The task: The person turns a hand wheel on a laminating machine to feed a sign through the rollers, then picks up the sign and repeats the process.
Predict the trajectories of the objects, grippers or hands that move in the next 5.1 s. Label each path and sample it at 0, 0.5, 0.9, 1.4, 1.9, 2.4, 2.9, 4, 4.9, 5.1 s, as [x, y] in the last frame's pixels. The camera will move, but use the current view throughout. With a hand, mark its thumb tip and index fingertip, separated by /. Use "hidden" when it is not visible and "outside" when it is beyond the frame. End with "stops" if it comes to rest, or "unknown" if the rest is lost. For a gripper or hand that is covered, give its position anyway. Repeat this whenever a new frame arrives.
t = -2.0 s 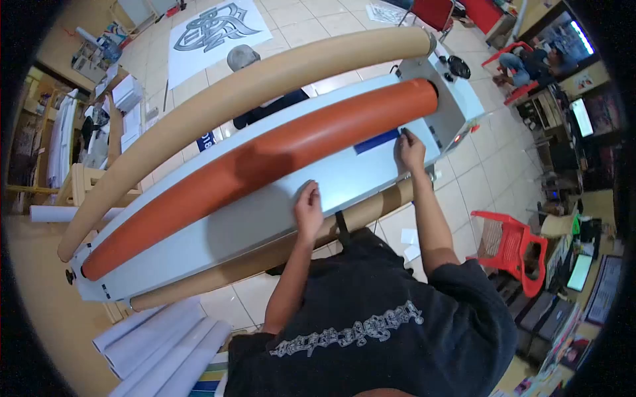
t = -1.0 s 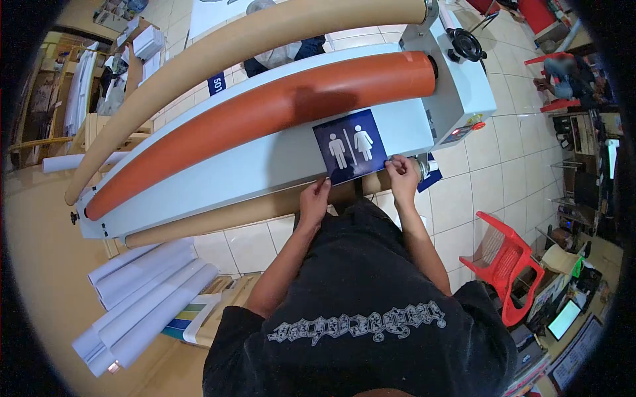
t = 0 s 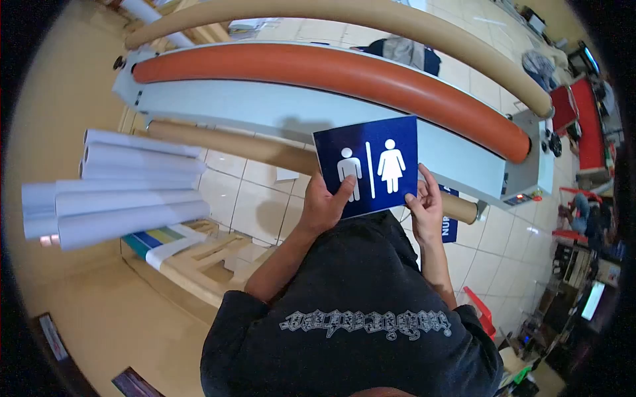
dark blue restroom sign: [369, 167] [362, 222] [367, 222] [370, 216] [382, 226] [393, 238] [399, 237] [480, 196] [475, 167] [459, 174]
left hand: [354, 177]/[347, 160] [339, 232]/[331, 204] [343, 232]/[336, 204] [330, 184]/[334, 161] [342, 195]/[347, 174] [357, 210]/[365, 189] [364, 204]/[371, 187] [478, 153]/[474, 145] [468, 164]/[462, 158] [450, 177]/[445, 172]
right hand: [408, 194]/[418, 166] [395, 219]/[416, 185] [402, 221]/[424, 189] [409, 217]/[429, 184] [420, 231]/[438, 194] [430, 244]/[448, 210] unknown

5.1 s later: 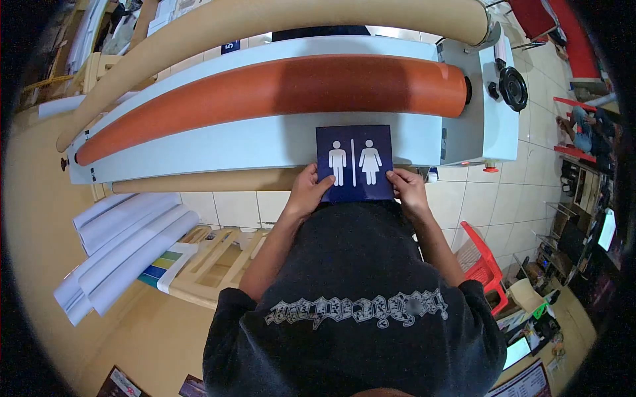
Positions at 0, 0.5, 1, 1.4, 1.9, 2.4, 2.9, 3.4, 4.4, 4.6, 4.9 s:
dark blue restroom sign: [354, 163] [354, 162] [355, 162] [356, 161] [357, 161] [360, 153] [359, 155] [359, 154] [360, 148] stops
left hand: [333, 176]/[333, 166] [336, 175]/[336, 171] [372, 175]/[368, 150] [348, 154]/[336, 128] [357, 173]/[341, 132] [355, 190]/[361, 148] [352, 190]/[360, 151] [351, 189]/[359, 151] [350, 183]/[360, 144] [350, 179]/[361, 141] [349, 184]/[344, 146]
right hand: [388, 173]/[383, 175] [383, 172]/[379, 176] [383, 171]/[380, 173] [382, 170]/[379, 173] [382, 170]/[378, 172] [390, 162]/[385, 164] [388, 166]/[384, 170] [387, 166]/[386, 171] [383, 186]/[382, 169] stops

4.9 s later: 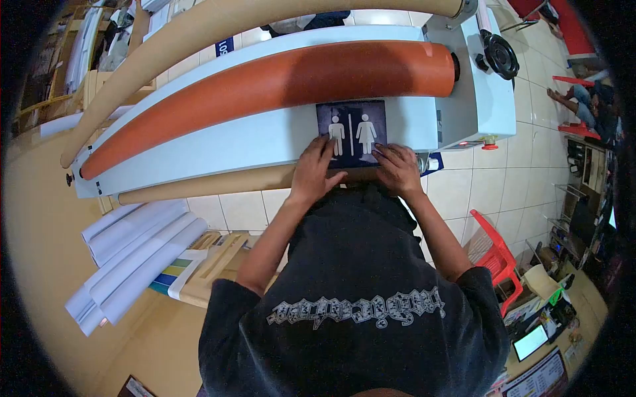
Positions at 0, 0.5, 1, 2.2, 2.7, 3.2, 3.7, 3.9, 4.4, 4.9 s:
dark blue restroom sign: [352, 134] [352, 134] [350, 140] [346, 213] [342, 214] [337, 213] [341, 206] [342, 205] [350, 206] [349, 208]
left hand: [344, 175]/[334, 136] [327, 123]/[308, 101] [321, 123]/[313, 115] [290, 192]/[302, 177] [280, 195]/[302, 181] [275, 192]/[296, 179] [315, 218]/[296, 177] [318, 216]/[299, 176] [331, 244]/[304, 188] [329, 252]/[302, 189]
right hand: [381, 172]/[377, 153] [380, 171]/[376, 153] [379, 172]/[376, 155] [393, 184]/[384, 158] [388, 185]/[382, 159] [384, 182]/[376, 160] [376, 210]/[385, 163] [376, 208]/[382, 164] [389, 243]/[388, 194] [390, 246]/[383, 210]

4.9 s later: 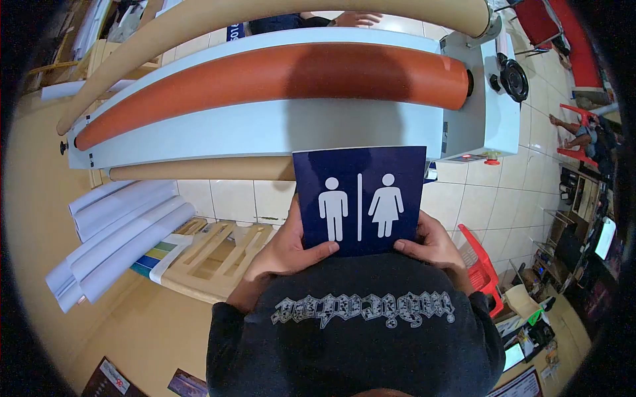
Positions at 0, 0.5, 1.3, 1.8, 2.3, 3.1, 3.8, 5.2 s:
dark blue restroom sign: [360, 202] [361, 201] [360, 200] [361, 199] [367, 194] [376, 147] [380, 123] [380, 125]
left hand: [337, 244]/[314, 178] [336, 243]/[314, 178] [335, 242]/[311, 178] [337, 240]/[316, 180] [331, 217]/[332, 190] [357, 155]/[358, 151] [362, 126]/[360, 124] [360, 129]/[343, 133]

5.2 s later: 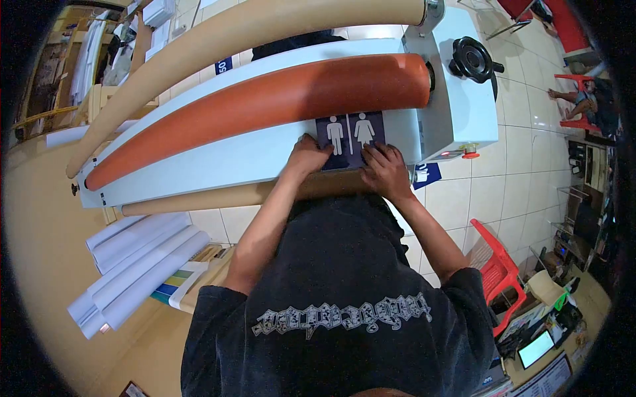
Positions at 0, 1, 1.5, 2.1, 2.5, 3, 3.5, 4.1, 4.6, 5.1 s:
left hand: [331, 145]/[318, 152] [332, 143]/[322, 152] [333, 145]/[319, 151] [328, 144]/[310, 140] [336, 164]/[335, 136] [333, 166]/[333, 136] [329, 158]/[324, 133] [324, 150]/[319, 136] [322, 142]/[319, 130] [316, 144]/[319, 137]
right hand: [367, 171]/[366, 152] [367, 168]/[367, 152] [366, 167]/[366, 151] [363, 163]/[364, 147] [364, 162]/[364, 146] [364, 158]/[364, 143] [357, 150]/[358, 134] [354, 142]/[354, 129] [355, 142]/[349, 131] [353, 139]/[351, 123]

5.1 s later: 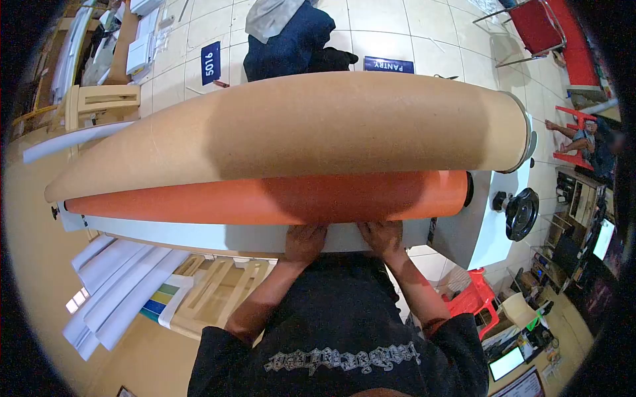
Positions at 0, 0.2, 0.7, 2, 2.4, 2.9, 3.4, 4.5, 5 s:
left hand: [322, 228]/[325, 222] [321, 229]/[324, 223] [321, 228]/[324, 220] [326, 228]/[325, 218] [326, 230]/[326, 219] [327, 229]/[327, 221] [326, 229]/[325, 221] [364, 244]/[356, 210] [365, 244]/[355, 213]
right hand: [361, 222]/[362, 208] [359, 222]/[360, 206] [358, 221]/[361, 204] [357, 218]/[361, 212] [358, 217]/[362, 212] [360, 218]/[364, 208] [359, 220]/[362, 212] [364, 219]/[362, 202] [384, 227]/[392, 214]

